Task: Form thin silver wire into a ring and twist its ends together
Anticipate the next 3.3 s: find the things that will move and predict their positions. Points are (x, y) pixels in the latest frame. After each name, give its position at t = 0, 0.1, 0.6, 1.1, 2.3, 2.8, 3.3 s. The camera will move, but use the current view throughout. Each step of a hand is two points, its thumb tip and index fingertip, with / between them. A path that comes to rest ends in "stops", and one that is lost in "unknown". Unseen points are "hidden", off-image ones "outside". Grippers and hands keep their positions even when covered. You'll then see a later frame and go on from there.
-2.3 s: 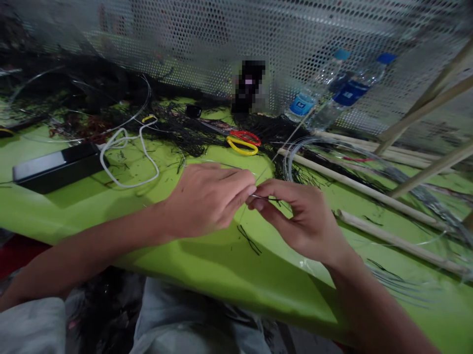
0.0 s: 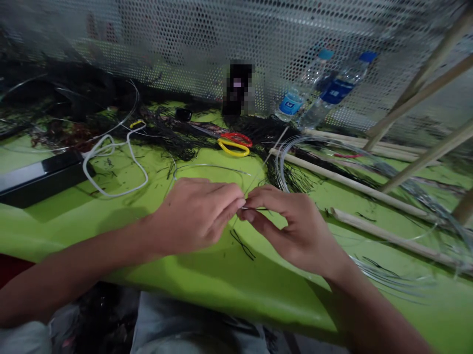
left hand: (242, 197)/(231, 206) (240, 194)/(229, 205) (238, 192)/(228, 205) (239, 193)/(231, 203) (236, 192)/(228, 204) (234, 191)/(228, 201) (239, 193)/(229, 203)
right hand: (244, 207)/(239, 217) (246, 206)/(238, 208) (246, 209)/(239, 209) (242, 196)/(245, 207) (240, 208)/(238, 212) (242, 202)/(244, 200) (240, 203)/(239, 207)

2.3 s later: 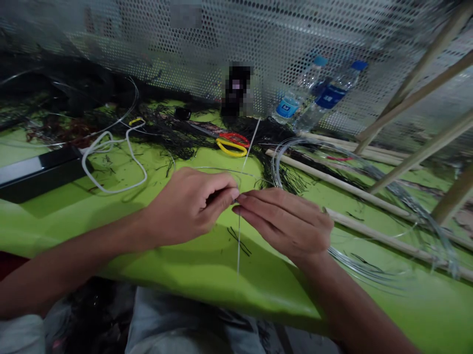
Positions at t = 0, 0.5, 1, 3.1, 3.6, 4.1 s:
thin silver wire ring: (224, 178) (223, 178) (223, 179) (221, 196) stops
left hand: (235, 190)/(226, 201) (233, 189)/(227, 198) (238, 191)/(228, 201) (221, 233)/(218, 228) (220, 229)/(218, 225) (219, 225)/(218, 224)
right hand: (239, 205)/(237, 208) (241, 199)/(242, 197) (238, 200)/(238, 204) (232, 103)/(241, 103) stops

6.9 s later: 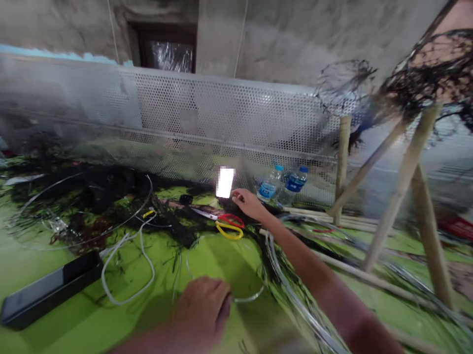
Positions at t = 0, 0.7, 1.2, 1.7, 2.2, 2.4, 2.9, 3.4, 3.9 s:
thin silver wire ring: (225, 270) (223, 274) (220, 280) (224, 284) (223, 283) (223, 283) (226, 290) (222, 286) (215, 282)
left hand: (224, 297)/(226, 301) (228, 292)/(220, 303) (231, 305)/(225, 315) (232, 303)/(223, 316) (233, 304)/(224, 315) (234, 305)/(228, 312) (231, 305)/(220, 323) (231, 304)/(225, 314) (234, 302)/(224, 311)
right hand: (229, 200)/(230, 195) (240, 307)/(237, 301) (235, 312)/(236, 314) (240, 309)/(239, 307) (239, 312)/(234, 312) (237, 308)/(236, 318) (234, 321)/(232, 320) (233, 310)/(237, 318) (238, 306)/(235, 309)

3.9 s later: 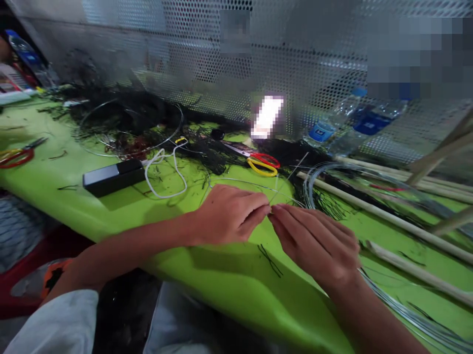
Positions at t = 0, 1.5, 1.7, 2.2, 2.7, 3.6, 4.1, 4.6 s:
thin silver wire ring: (250, 193) (254, 196) (255, 197) (255, 194) (258, 200) (258, 199) (262, 202) (257, 198)
right hand: (271, 216)/(271, 214) (276, 219)/(274, 218) (274, 220)/(273, 218) (274, 221)/(267, 224) (276, 221)/(273, 225) (272, 218)/(270, 222) (273, 228)/(272, 225) (270, 218)/(276, 233)

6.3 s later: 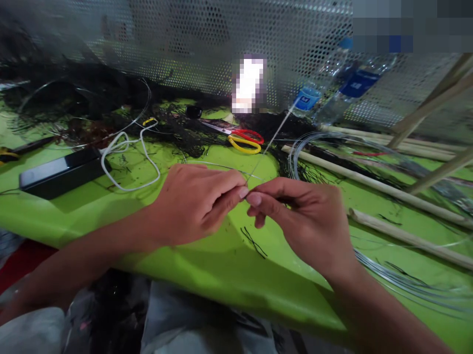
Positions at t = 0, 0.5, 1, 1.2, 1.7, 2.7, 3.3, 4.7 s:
right hand: (242, 196)/(248, 206) (252, 202)/(242, 204) (254, 202)/(246, 204) (250, 206)/(243, 206) (243, 206)/(248, 206) (249, 202)/(253, 221) (253, 206)/(248, 211) (246, 202)/(251, 212)

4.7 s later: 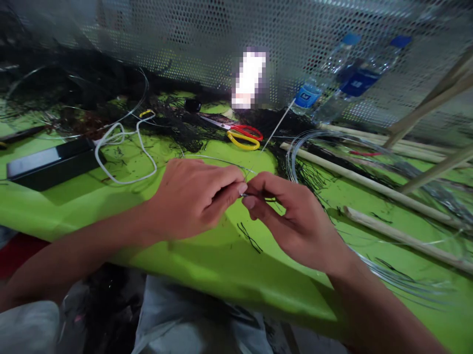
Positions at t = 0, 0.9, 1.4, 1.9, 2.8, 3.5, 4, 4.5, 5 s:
thin silver wire ring: (231, 174) (234, 179) (233, 176) (234, 172) (232, 179) (239, 186) (239, 181) (239, 183) (247, 182)
left hand: (244, 186)/(232, 194) (245, 184)/(234, 198) (246, 188)/(240, 193) (243, 181)/(235, 187) (238, 196)/(222, 214) (226, 218)/(215, 231) (229, 212)/(216, 221) unknown
right hand: (244, 197)/(249, 207) (249, 196)/(245, 201) (246, 196)/(247, 202) (251, 189)/(246, 187) (239, 207)/(237, 214) (234, 217)/(236, 227) (241, 214)/(242, 227) (250, 208)/(258, 233) (246, 207)/(242, 214)

